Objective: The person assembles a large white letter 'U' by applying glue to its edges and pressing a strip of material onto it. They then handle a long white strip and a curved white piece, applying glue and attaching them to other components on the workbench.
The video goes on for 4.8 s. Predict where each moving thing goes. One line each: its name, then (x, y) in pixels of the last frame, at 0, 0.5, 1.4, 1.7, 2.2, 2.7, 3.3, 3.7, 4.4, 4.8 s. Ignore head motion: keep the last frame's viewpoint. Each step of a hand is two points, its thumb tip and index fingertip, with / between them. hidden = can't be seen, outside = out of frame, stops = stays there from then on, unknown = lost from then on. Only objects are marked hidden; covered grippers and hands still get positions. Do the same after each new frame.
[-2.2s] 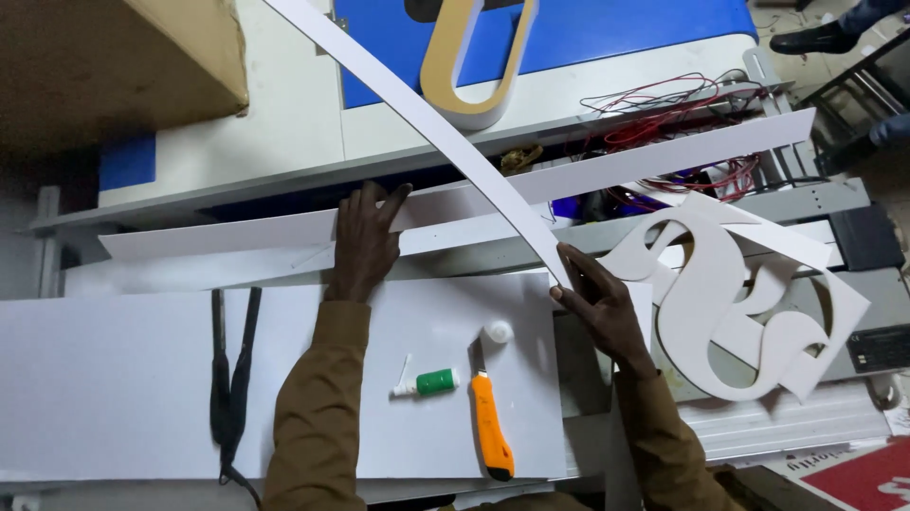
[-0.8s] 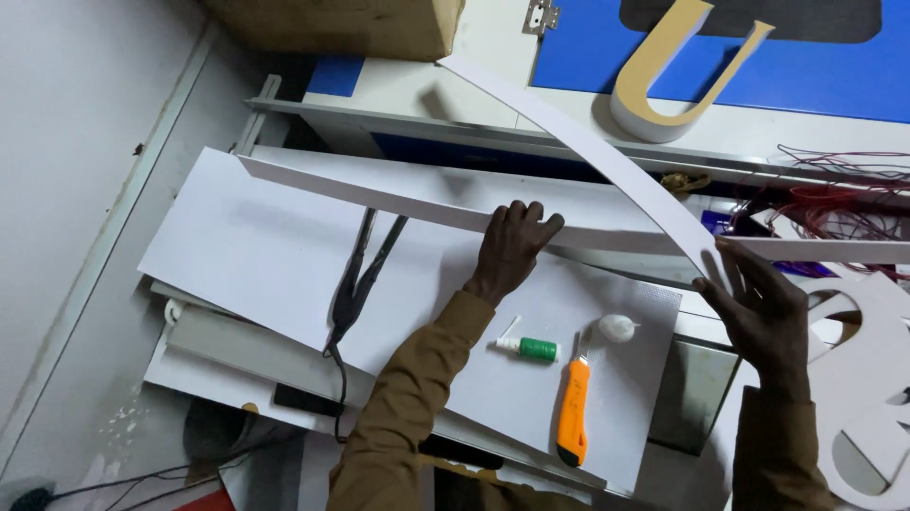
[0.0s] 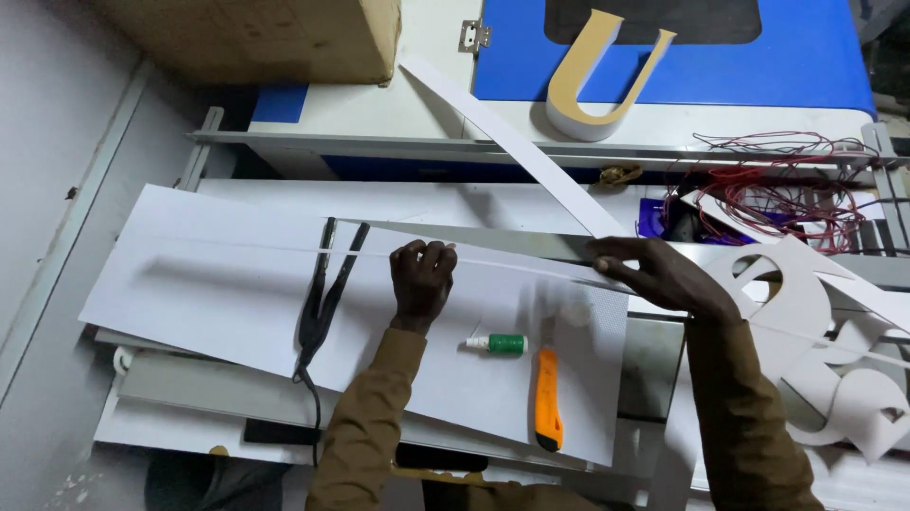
long white strip: (512, 267) (532, 292) (497, 398) (578, 444) (564, 504) (478, 508) (359, 490) (421, 446) (470, 480) (467, 493)
medium-length white strip: (519, 149) (537, 174) stops
left hand: (451, 244)/(449, 257) (389, 255)/(401, 251) (455, 409)/(469, 335) (622, 504)/(610, 413) outside/(536, 452) outside/(444, 458) outside/(261, 464) outside/(255, 460) outside/(318, 460) outside/(326, 459)
right hand: (596, 264)/(579, 253) (610, 351)/(612, 286) (547, 462)/(578, 384) (610, 506)/(652, 437) outside/(642, 508) outside/(534, 500) (736, 478)/(721, 456) outside/(745, 479) (654, 439)/(649, 408) (702, 440)/(688, 437)

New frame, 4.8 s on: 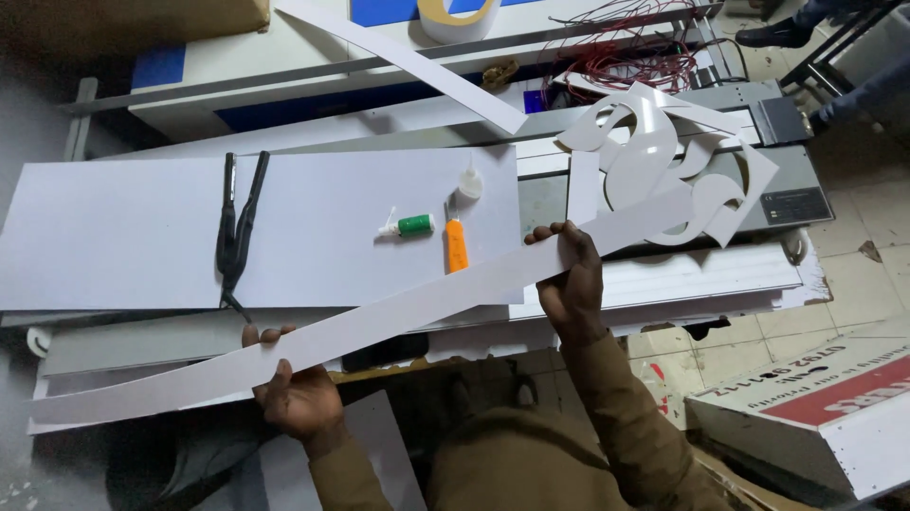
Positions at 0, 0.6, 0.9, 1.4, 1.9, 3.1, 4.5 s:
long white strip: (381, 319) (389, 317) (385, 317) (295, 346) (424, 305) (423, 273) (513, 305)
left hand: (284, 364)/(249, 330) (295, 356)/(259, 321) (289, 353)/(254, 321) (198, 379)/(176, 352) (335, 328)/(314, 296) (281, 291)/(271, 277) (151, 393)/(169, 368)
right hand: (568, 226)/(560, 231) (589, 226)/(582, 238) (588, 223)/(578, 235) (739, 215)/(730, 212) (474, 312)/(449, 299) (544, 247)/(537, 223) (636, 270)/(631, 253)

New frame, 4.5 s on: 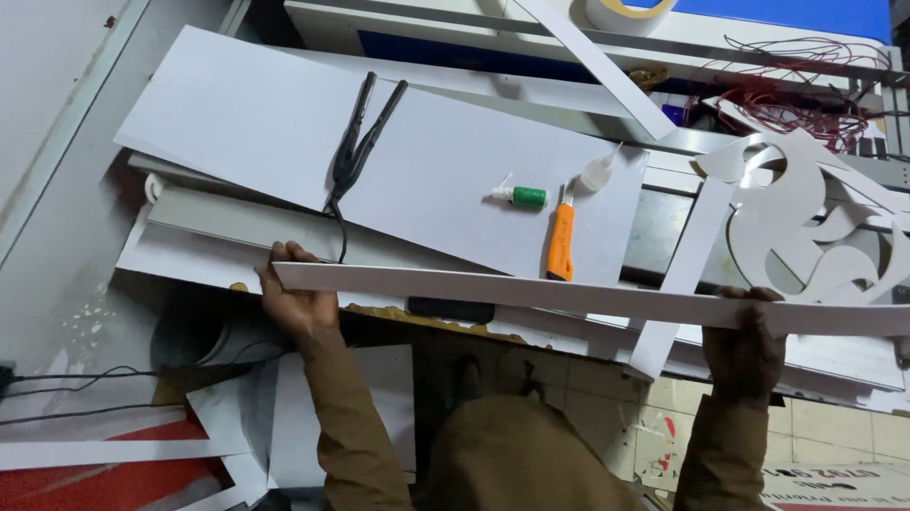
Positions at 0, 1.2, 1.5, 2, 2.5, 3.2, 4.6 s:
long white strip: (626, 301) (588, 317) (567, 301) (557, 301) (545, 278) (553, 263) (603, 280)
left hand: (256, 266)/(277, 249) (431, 236)/(458, 213) (362, 220)/(395, 190) (365, 226)/(392, 195) (439, 246)/(435, 218) (379, 228)/(375, 204) (297, 239)/(289, 226)
right hand: (757, 310)/(759, 292) (588, 326)/(601, 316) (616, 326)/(626, 311) (595, 323)/(604, 299) (619, 303)/(630, 271) (647, 267)/(649, 240) (719, 300)/(733, 272)

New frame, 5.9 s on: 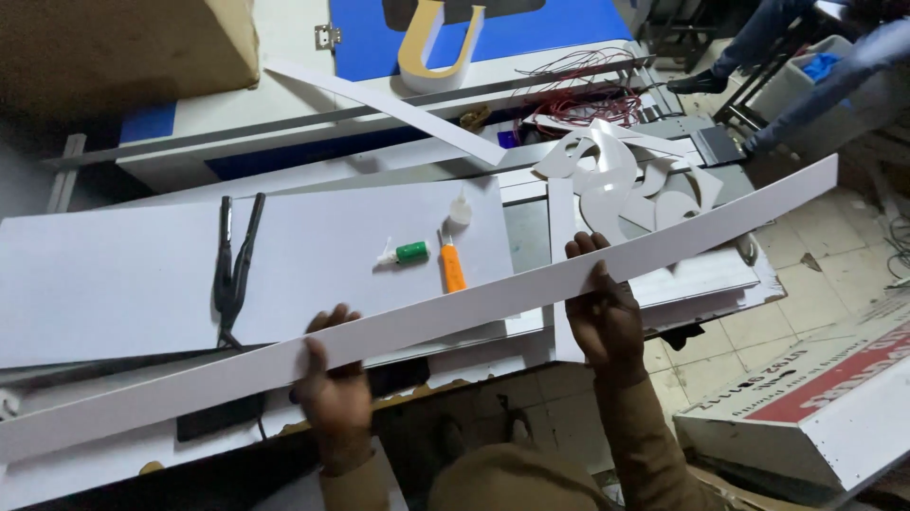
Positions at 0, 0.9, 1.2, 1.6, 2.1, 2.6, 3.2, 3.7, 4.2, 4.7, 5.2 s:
long white strip: (441, 315) (368, 340) (371, 336) (340, 352) (368, 346) (373, 373) (352, 322) (268, 142) (297, 149) stops
left hand: (306, 339)/(321, 316) (328, 333)/(335, 320) (322, 329)/(328, 319) (303, 343)/(305, 329) (312, 351)/(318, 337) (306, 377)/(315, 362) (304, 297)/(320, 283) (268, 106)/(283, 106) (340, 163)/(309, 170) (352, 191)/(347, 181) (470, 277)/(445, 250)
right hand: (601, 266)/(595, 237) (576, 260)/(571, 241) (625, 253)/(617, 236) (662, 256)/(661, 241) (642, 242)/(600, 238) (611, 263)/(600, 265) (578, 266)/(586, 243) (522, 183)/(537, 152) (528, 163)/(522, 164) (569, 155)/(546, 120) (457, 254)/(446, 233)

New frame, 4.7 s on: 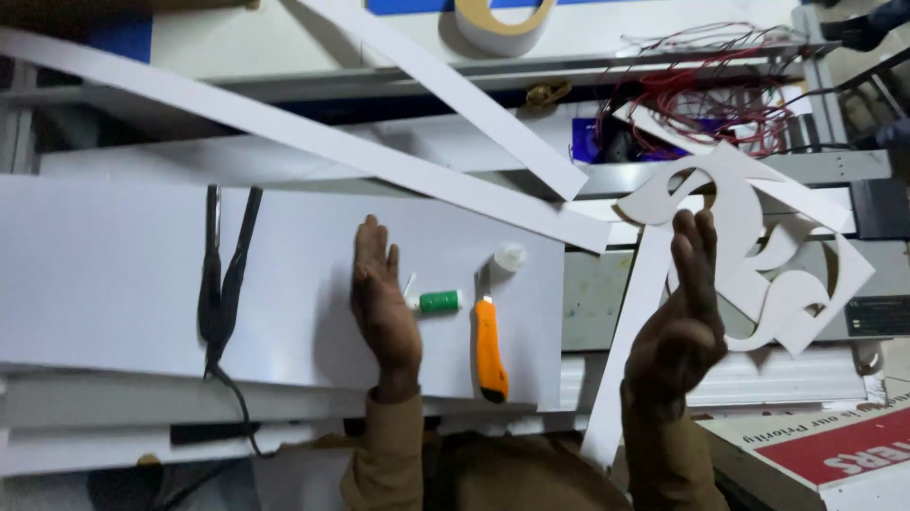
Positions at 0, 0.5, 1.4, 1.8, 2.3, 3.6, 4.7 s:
short white strip: (628, 341) (628, 341) (628, 341) (628, 341) (628, 341) (628, 341) (647, 291)
orange utility knife: (489, 348) (488, 349) (475, 324) (495, 326) (508, 324) stops
green glue bottle: (435, 302) (435, 302) (513, 335) (578, 276) (571, 283) stops
curved white ornamental letter: (732, 241) (732, 241) (732, 241) (732, 241) (732, 241) (662, 260) (446, 293)
left hand: (358, 269)/(357, 225) (505, 420)/(478, 359) (439, 373)/(435, 350) (516, 374)/(495, 336) (511, 379)/(498, 354) (685, 377)/(689, 336) (465, 411)/(466, 366)
right hand: (708, 343)/(676, 236) (490, 344)/(481, 311) (493, 337)/(505, 305) (555, 280)/(577, 267) (611, 323)/(634, 288) (697, 387)/(736, 370) (663, 293)/(680, 263)

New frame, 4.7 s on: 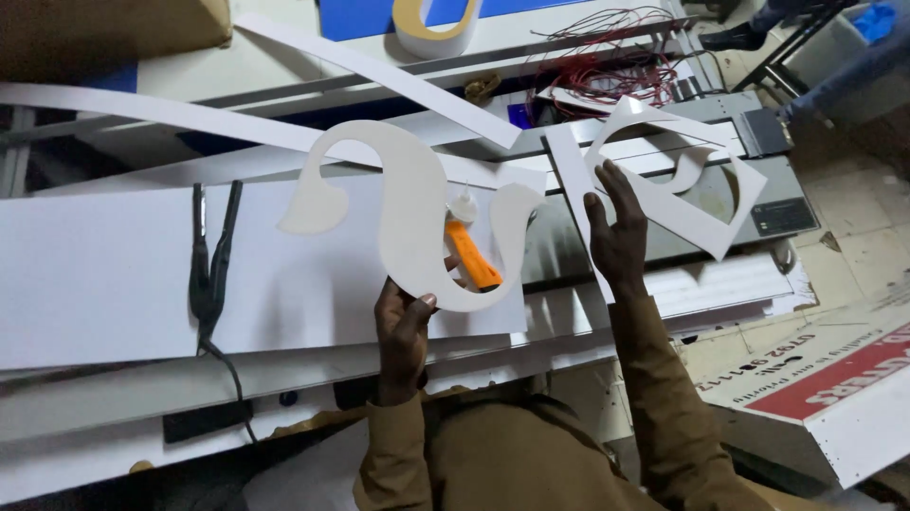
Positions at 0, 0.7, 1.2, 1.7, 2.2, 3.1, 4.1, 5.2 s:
orange utility knife: (471, 254) (474, 258) (489, 249) (489, 249) (489, 249) (489, 249) (489, 249) (599, 224)
curved white ornamental letter: (412, 220) (334, 266) (336, 270) (336, 279) (326, 279) (344, 274) (345, 265) (348, 259)
left hand: (434, 292)/(432, 262) (341, 330)/(342, 300) (345, 331)/(347, 303) (348, 331)/(363, 323) (340, 333)/(350, 352) (385, 338)/(360, 298) (384, 319)/(360, 283) (387, 288)/(372, 262)
right hand: (588, 195)/(597, 169) (483, 298)/(475, 288) (430, 302)/(424, 293) (423, 302)/(418, 289) (408, 305)/(408, 278) (435, 331)/(428, 291) (441, 312)/(443, 274) (578, 247)/(602, 231)

